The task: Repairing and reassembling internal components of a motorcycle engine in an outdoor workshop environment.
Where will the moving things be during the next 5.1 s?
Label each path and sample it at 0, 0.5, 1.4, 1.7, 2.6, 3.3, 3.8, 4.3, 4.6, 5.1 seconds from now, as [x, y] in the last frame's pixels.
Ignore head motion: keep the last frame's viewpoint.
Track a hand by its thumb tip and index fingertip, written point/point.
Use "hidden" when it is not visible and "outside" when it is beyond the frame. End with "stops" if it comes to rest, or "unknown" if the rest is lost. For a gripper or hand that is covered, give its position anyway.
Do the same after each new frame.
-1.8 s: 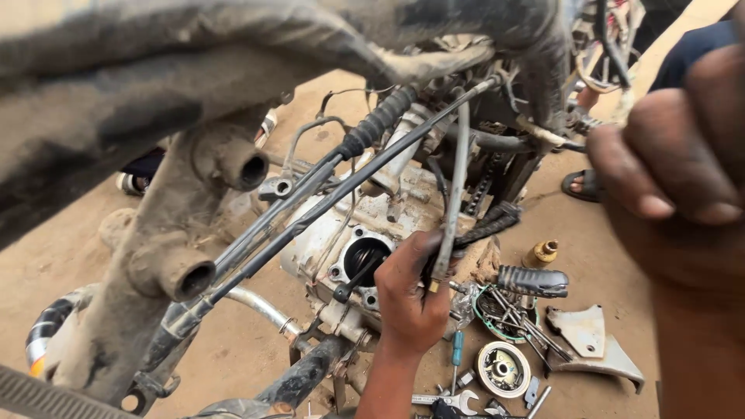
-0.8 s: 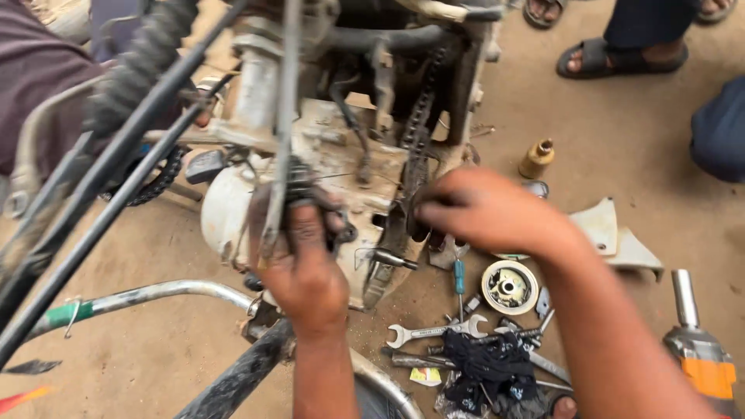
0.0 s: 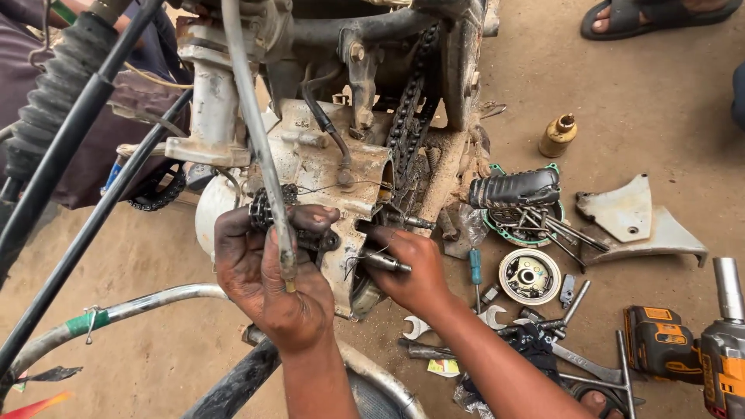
dark metal timing chain: [265, 207] [249, 204] [434, 270] [457, 203] [406, 249] [268, 288] [248, 387] [608, 201] [577, 206] [484, 306]
thin bent wire: [320, 189] [306, 189] [244, 370] [208, 375] hidden hidden outside [305, 320] hidden hidden
left hand: [275, 231]/[264, 214] [262, 213]/[250, 212] [316, 231]/[292, 201] [308, 265]/[317, 252] [95, 298]/[115, 316] outside [222, 304]/[240, 286] [341, 311]/[353, 260] [221, 370]/[303, 307] [116, 282]/[122, 257]
right hand: [367, 264]/[370, 233] [397, 263]/[390, 235] [460, 258]/[446, 242] [533, 180]/[531, 164] [411, 257]/[388, 240] [288, 308]/[264, 254] outside/[321, 415] [693, 209]/[681, 177] [613, 175]/[591, 176] [520, 337]/[496, 324]

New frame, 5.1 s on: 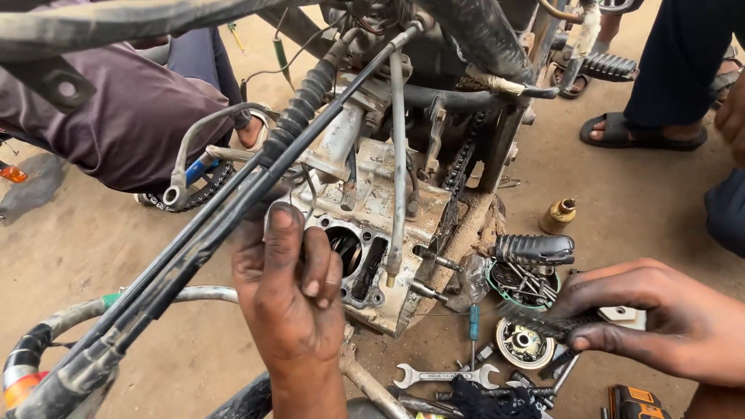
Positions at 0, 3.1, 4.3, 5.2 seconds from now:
left hand: [278, 224]/[277, 207] [537, 400]/[533, 387] [436, 351]/[436, 351] [449, 350]/[454, 347]
right hand: [572, 351]/[547, 340] [563, 226]/[577, 201] [485, 396]/[467, 378] outside

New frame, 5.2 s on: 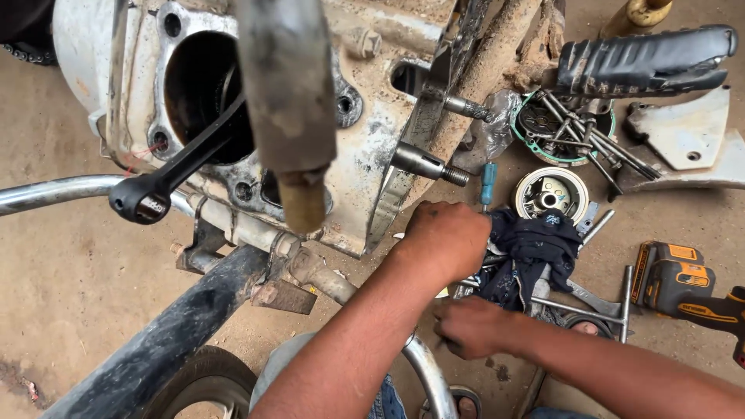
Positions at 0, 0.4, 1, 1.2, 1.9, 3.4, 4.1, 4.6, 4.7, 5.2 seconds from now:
left hand: [463, 247]/[468, 239] [472, 242]/[482, 231] [478, 223]/[480, 217] [489, 224]/[488, 213] [498, 206]/[497, 185] [631, 100]/[642, 60] [686, 94]/[671, 66] [648, 89]/[645, 72] [650, 91]/[642, 70] outside
right hand: [460, 342]/[452, 331] [423, 291]/[417, 282] [445, 260]/[438, 248] [443, 240]/[437, 226] [469, 202]/[467, 185] [659, 103]/[691, 75] [734, 74]/outside outside outside outside

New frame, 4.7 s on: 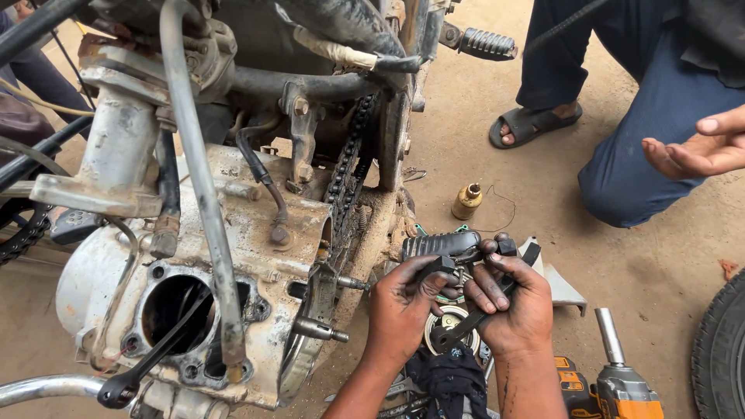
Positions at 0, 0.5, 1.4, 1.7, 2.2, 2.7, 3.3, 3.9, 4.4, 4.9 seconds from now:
black curved chain guides: [482, 282] [499, 287] [566, 200] [597, 163] [589, 189] [554, 190] [554, 190] [554, 190] hidden hidden
dark navy rag: [448, 379] [448, 379] [448, 379] [448, 379] [448, 379] [448, 379] [465, 366] [480, 301] [480, 351] [466, 334]
left hand: [443, 276]/[444, 260] [481, 292]/[472, 266] [502, 355]/[489, 346] [481, 353]/[475, 347] [473, 363]/[463, 359] [417, 362]/[414, 349] [423, 339]/[430, 301] [505, 385]/[516, 350] [468, 357]/[457, 286] [460, 344]/[453, 307]
right hand: [499, 260]/[497, 247] [505, 280]/[497, 260] [620, 157]/[580, 152] [590, 138]/[590, 137] [599, 148]/[608, 134] [504, 280]/[506, 264] [500, 373]/[479, 359] [481, 306]/[488, 305] [481, 330]/[473, 324] [476, 318]/[482, 297]

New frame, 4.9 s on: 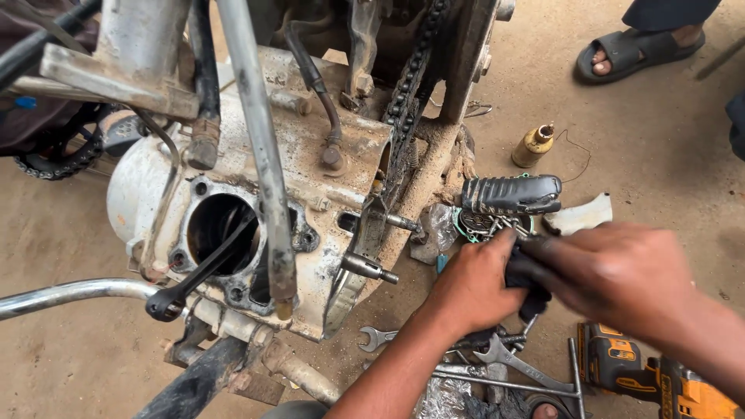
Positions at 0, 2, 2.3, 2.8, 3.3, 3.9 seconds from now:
dark navy rag: [524, 285] hidden [507, 406] [439, 359] [419, 343] [410, 338]
left hand: [515, 294]/[511, 255] outside outside/[458, 369] [432, 367]/[411, 337] [453, 353]/[394, 294] [423, 356]/[393, 323]
right hand: [541, 269]/[552, 247] [512, 193]/[527, 168] [518, 179]/[526, 171] [523, 181]/[527, 175] [429, 330]/[418, 310] [429, 331]/[414, 298]

